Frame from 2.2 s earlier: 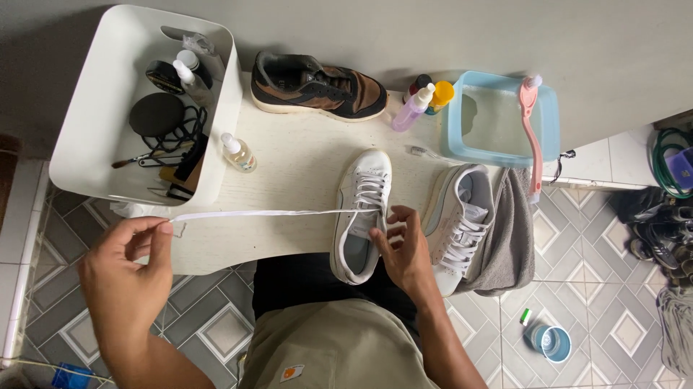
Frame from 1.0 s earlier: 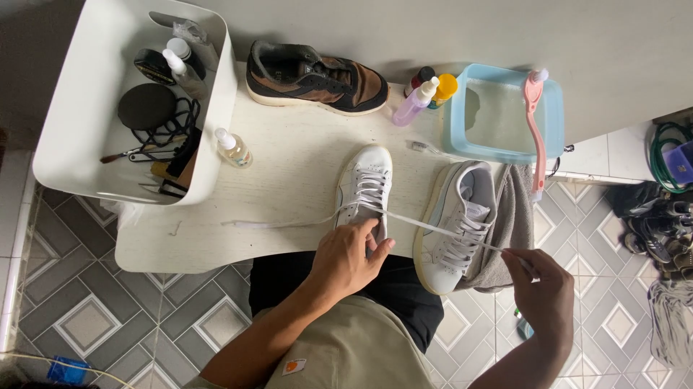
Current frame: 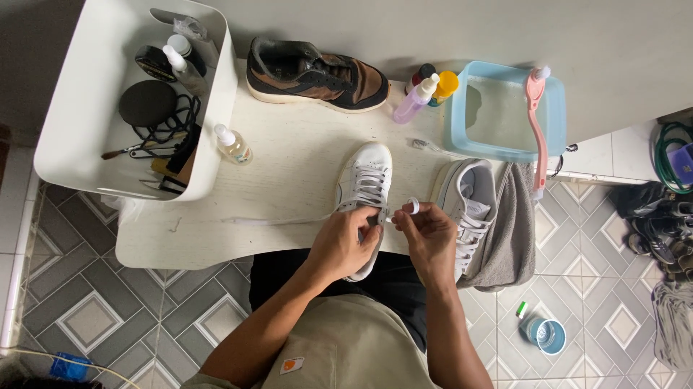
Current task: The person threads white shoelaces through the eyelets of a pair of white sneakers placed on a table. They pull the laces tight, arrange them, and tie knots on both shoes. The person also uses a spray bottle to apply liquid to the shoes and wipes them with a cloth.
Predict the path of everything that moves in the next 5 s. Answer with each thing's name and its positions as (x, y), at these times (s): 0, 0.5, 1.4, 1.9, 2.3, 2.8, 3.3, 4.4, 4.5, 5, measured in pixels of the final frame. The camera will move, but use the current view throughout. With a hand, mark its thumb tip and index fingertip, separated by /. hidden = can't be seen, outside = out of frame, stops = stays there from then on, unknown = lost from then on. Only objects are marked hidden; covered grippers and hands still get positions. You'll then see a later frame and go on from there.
white shoelace: (370, 201) (371, 199) (374, 195) (371, 197) (371, 194) (369, 199) (361, 206) (353, 202) (353, 202) (348, 195)
left hand: (381, 227)/(380, 216) (384, 226)/(382, 219) (373, 221)/(375, 219) (367, 221)/(362, 220) (373, 217)/(369, 216) (352, 230)/(339, 235) (188, 322)/(174, 335) (213, 285)/(213, 306) (200, 304)/(214, 320) (313, 213)/(319, 212)
right hand: (396, 214)/(401, 212) (393, 209)/(399, 212) (375, 250)/(396, 209) (374, 235)/(407, 207) (373, 238)/(400, 208) (379, 238)/(405, 209) (381, 232)/(393, 215) (538, 272)/(538, 264) (492, 268)/(494, 255) (355, 220)/(354, 213)

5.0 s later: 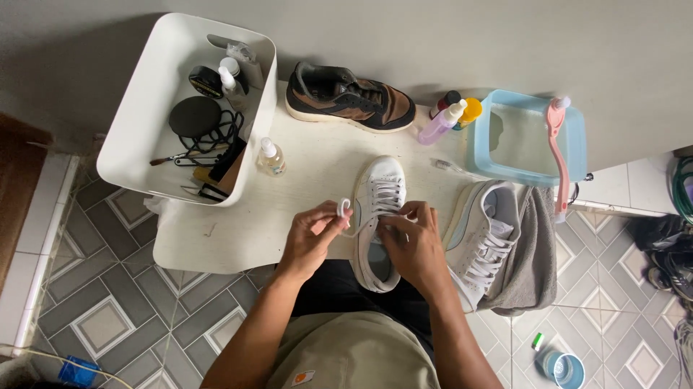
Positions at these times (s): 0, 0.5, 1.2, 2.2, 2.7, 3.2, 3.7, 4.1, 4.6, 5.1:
white sneaker: (379, 223) (380, 222) (380, 221) (389, 221) stops
white shoelace: (381, 207) (381, 201) (383, 201) (397, 214) (403, 211) (398, 211) (401, 215) (395, 214) (395, 216) (399, 211)
left hand: (347, 223)/(353, 222) (370, 208)/(372, 212) (370, 213)/(373, 212) (370, 240)/(359, 220) (401, 253)/(400, 247) (401, 253)/(403, 249) (399, 241)/(403, 261) (334, 211)/(345, 235) (306, 203)/(315, 214) (411, 246)/(396, 235)
right hand: (384, 232)/(383, 225) (378, 226)/(378, 221) (377, 227)/(379, 220) (576, 360)/(558, 349) (448, 324)/(441, 327) (415, 243)/(419, 246) (397, 294)/(393, 280) (386, 238)/(394, 229) (488, 231)/(469, 247) (462, 227)/(451, 234)

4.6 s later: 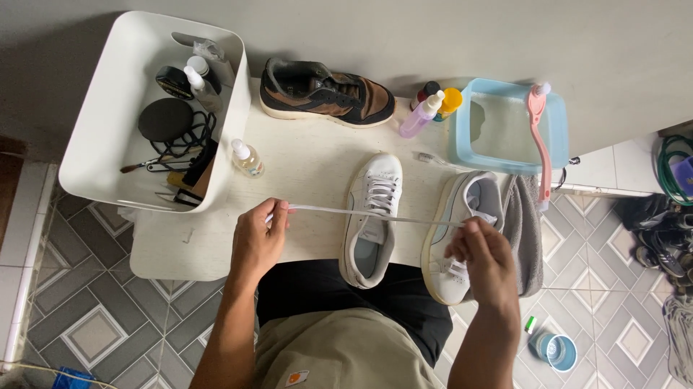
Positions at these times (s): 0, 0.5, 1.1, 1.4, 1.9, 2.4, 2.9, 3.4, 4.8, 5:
left hand: (285, 203)/(295, 214) (395, 242)/(380, 231) (392, 236)/(383, 229) (393, 236)/(384, 228) (393, 236)/(384, 228) (394, 229)/(384, 224) (387, 232)/(382, 226) (386, 233)/(380, 228) (382, 235)/(374, 237) (358, 266)/(348, 270)
right hand: (471, 223)/(453, 240) (446, 220)/(435, 228) (416, 228)/(420, 214) (410, 224)/(419, 219) (403, 223)/(416, 221) (407, 225)/(421, 225) (400, 223)/(413, 223) (393, 222)/(399, 226) (391, 230)/(401, 225) (394, 231)/(406, 227)

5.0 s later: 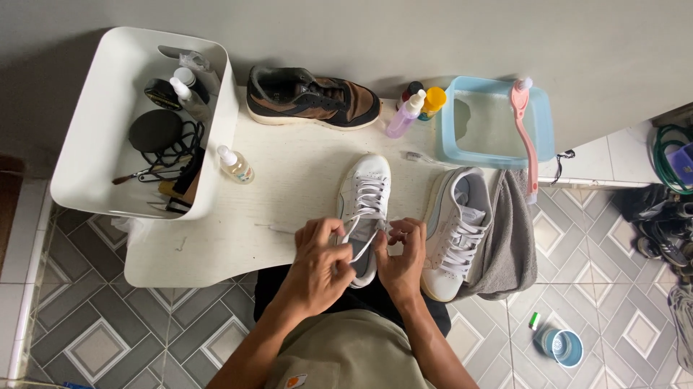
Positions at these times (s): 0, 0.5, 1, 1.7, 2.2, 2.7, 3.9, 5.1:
left hand: (346, 267)/(335, 272) (293, 315)/(292, 327) (289, 243)/(290, 237) (296, 237)/(299, 234) (339, 209)/(341, 194) (340, 212)/(336, 196) (344, 209)/(339, 192) (355, 214)/(343, 192)
right hand: (381, 231)/(393, 227) (376, 238)/(376, 228) (362, 260)/(350, 235) (364, 242)/(362, 233) (354, 233)/(356, 230) (350, 232)/(358, 224) stops

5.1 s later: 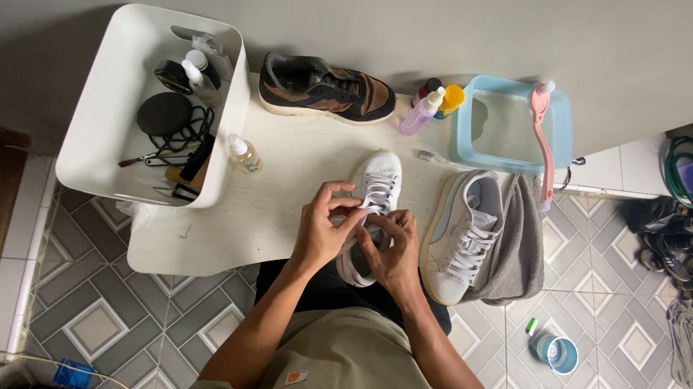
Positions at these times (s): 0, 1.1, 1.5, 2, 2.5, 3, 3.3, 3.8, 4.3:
white shoelace: (376, 199) (376, 200) (375, 200) (376, 200) (374, 201) (375, 200) (374, 204) (373, 210) (370, 215)
left hand: (364, 212)/(353, 189) (362, 221)/(358, 207) (363, 233)/(360, 210) (358, 228)/(353, 214) (352, 215)/(346, 202) (362, 228)/(354, 208) (357, 232)/(352, 210) (355, 230)/(349, 216) (355, 246)/(346, 231)
right hand: (358, 232)/(365, 223) (364, 230)/(365, 225) (365, 230)/(366, 226) (362, 229)/(366, 225) (361, 229)/(365, 223) (363, 229)/(366, 227) (376, 243)/(383, 256) (443, 351)/(458, 363) (389, 347)/(401, 356)

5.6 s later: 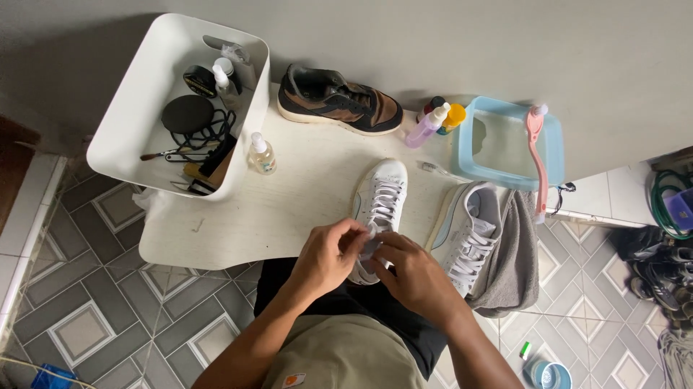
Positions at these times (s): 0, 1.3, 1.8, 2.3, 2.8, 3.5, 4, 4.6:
left hand: (369, 237)/(368, 240) (370, 245)/(370, 234) (368, 247)/(367, 237) (368, 243)/(365, 247) (362, 251)/(362, 250) (384, 258)/(378, 263) (377, 232)/(375, 222) (377, 223)/(376, 223)
right hand: (370, 262)/(372, 259) (380, 265)/(387, 268) (380, 240)/(382, 237) (389, 225)/(393, 227) (387, 227)/(390, 228) (388, 226)/(390, 226) (387, 229)/(389, 227) (380, 260)/(375, 250)

